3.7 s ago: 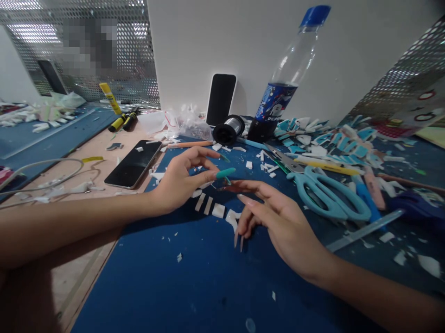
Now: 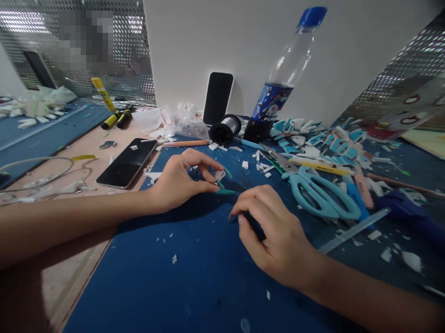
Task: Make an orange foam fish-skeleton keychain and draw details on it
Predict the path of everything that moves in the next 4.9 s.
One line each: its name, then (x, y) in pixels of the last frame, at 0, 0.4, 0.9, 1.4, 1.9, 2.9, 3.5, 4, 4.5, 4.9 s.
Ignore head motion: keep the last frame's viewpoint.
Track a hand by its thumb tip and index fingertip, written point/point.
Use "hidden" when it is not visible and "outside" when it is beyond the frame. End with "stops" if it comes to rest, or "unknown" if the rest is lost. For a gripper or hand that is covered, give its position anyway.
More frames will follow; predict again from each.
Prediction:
orange foam fish skeleton: (207, 177) (207, 188) (207, 187) (207, 187) (204, 185) (213, 198) (203, 185) (218, 197) (212, 192) (205, 184)
left hand: (223, 188)/(221, 172) (223, 179)/(226, 171) (214, 169)/(222, 161) (215, 171)/(223, 157) (208, 166)/(221, 152) (230, 211)/(240, 188) (225, 202)/(234, 199) (227, 206)/(232, 193) (229, 203)/(230, 164) (224, 189)/(227, 163)
right hand: (245, 215)/(235, 221) (244, 213)/(235, 220) (244, 213)/(233, 219) (244, 213)/(233, 221) (244, 214)/(233, 221) (240, 215)/(233, 209) (235, 225)/(229, 210) (236, 212)/(229, 211) (238, 205)/(229, 198) (242, 198)/(233, 191)

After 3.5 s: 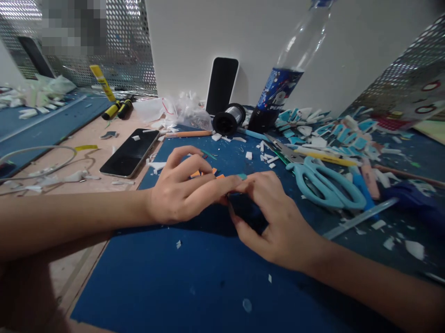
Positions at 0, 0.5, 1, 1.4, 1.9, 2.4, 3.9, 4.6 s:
orange foam fish skeleton: (207, 174) (222, 185) (216, 180) (208, 173) (219, 174) (190, 131) (235, 175) (241, 180)
left hand: (230, 190)/(239, 186) (231, 194)/(238, 180) (234, 192)/(236, 151) (228, 179)/(231, 152) (229, 168)/(240, 138) (196, 82)/(212, 57) (203, 118)/(221, 123) (212, 147)/(218, 142)
right hand: (239, 213)/(233, 198) (241, 200)/(233, 200) (243, 193)/(233, 186) (247, 186)/(238, 180) (248, 188)/(237, 170) (251, 188)/(238, 171) (235, 189)/(247, 180) (243, 204)/(260, 180)

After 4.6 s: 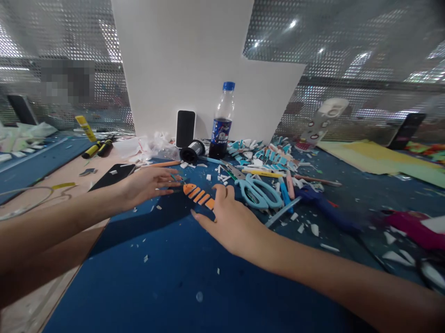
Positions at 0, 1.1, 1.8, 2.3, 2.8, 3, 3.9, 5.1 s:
orange foam fish skeleton: (200, 196) (183, 188) (184, 186) (172, 181) (172, 173) (173, 176) (178, 179) (177, 181)
light blue scissors: (250, 186) (250, 186) (247, 184) (236, 167) (231, 173) (231, 178) (225, 185) (225, 184)
left hand: (173, 173)/(180, 168) (169, 175)/(165, 160) (189, 204)/(202, 187) (181, 178)/(190, 175) (169, 157)/(178, 162) (172, 161)/(177, 163) (178, 179)/(177, 165) (179, 180)/(176, 168)
right hand: (196, 212)/(212, 194) (235, 212)/(243, 202) (246, 196)/(257, 195) (248, 170)/(261, 176) (227, 182)/(239, 182) (221, 189)/(232, 186) (235, 192)/(234, 191) (234, 191)/(240, 189)

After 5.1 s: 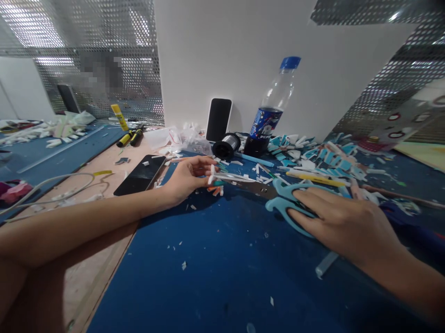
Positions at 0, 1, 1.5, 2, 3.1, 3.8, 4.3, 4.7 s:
orange foam fish skeleton: (213, 181) (214, 181) (215, 180) (214, 175) (217, 177) (216, 184) (213, 189) (204, 199)
light blue scissors: (280, 194) (280, 193) (284, 190) (295, 184) (275, 189) stops
left hand: (218, 182)/(213, 167) (219, 183)/(214, 168) (219, 182)/(218, 166) (210, 160)/(218, 151) (206, 158)/(222, 146) (218, 190)/(224, 156) (220, 198)/(229, 163) (219, 176)/(226, 165)
right hand: (297, 206)/(294, 200) (297, 203)/(297, 201) (300, 199)/(297, 196) (291, 187)/(299, 202) (283, 198)/(293, 191) stops

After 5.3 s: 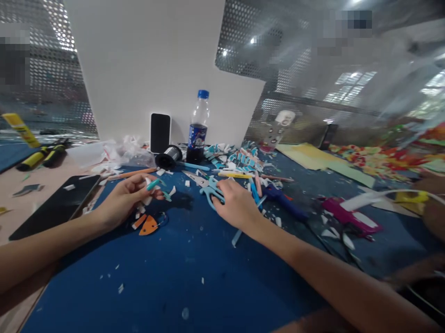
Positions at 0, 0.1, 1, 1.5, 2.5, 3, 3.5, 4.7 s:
orange foam fish skeleton: (143, 215) (142, 218) (155, 225) (162, 229) stops
slim pink pen: (277, 178) (277, 178) (277, 178) (277, 178) (277, 178) (277, 178) (290, 155) (194, 207)
left hand: (158, 187)/(156, 184) (159, 190)/(159, 186) (157, 217)/(182, 202) (176, 315)/(204, 252) (169, 292)/(201, 261) unknown
right hand: (215, 195)/(214, 190) (213, 196)/(212, 191) (210, 197)/(211, 190) (240, 165)/(238, 163) (284, 170)/(285, 165) (285, 177)/(285, 173) (290, 157)/(296, 148) (207, 203)/(194, 195)

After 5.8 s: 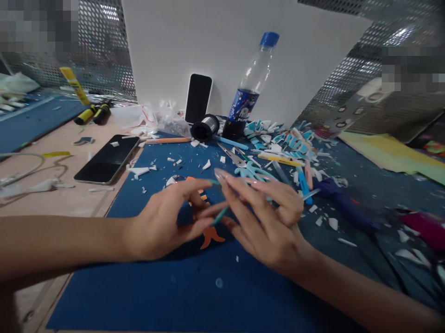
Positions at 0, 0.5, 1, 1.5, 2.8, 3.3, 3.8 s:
slim pink pen: (233, 203) (262, 190) (240, 215) (236, 242) outside outside hidden
left hand: (208, 209)/(212, 185) (219, 232)/(216, 193) (215, 222)/(207, 215) (208, 247)/(201, 236) outside unknown
right hand: (228, 212)/(222, 187) (257, 188)/(248, 194) (249, 199)/(240, 218) (262, 219)/(270, 277) unknown

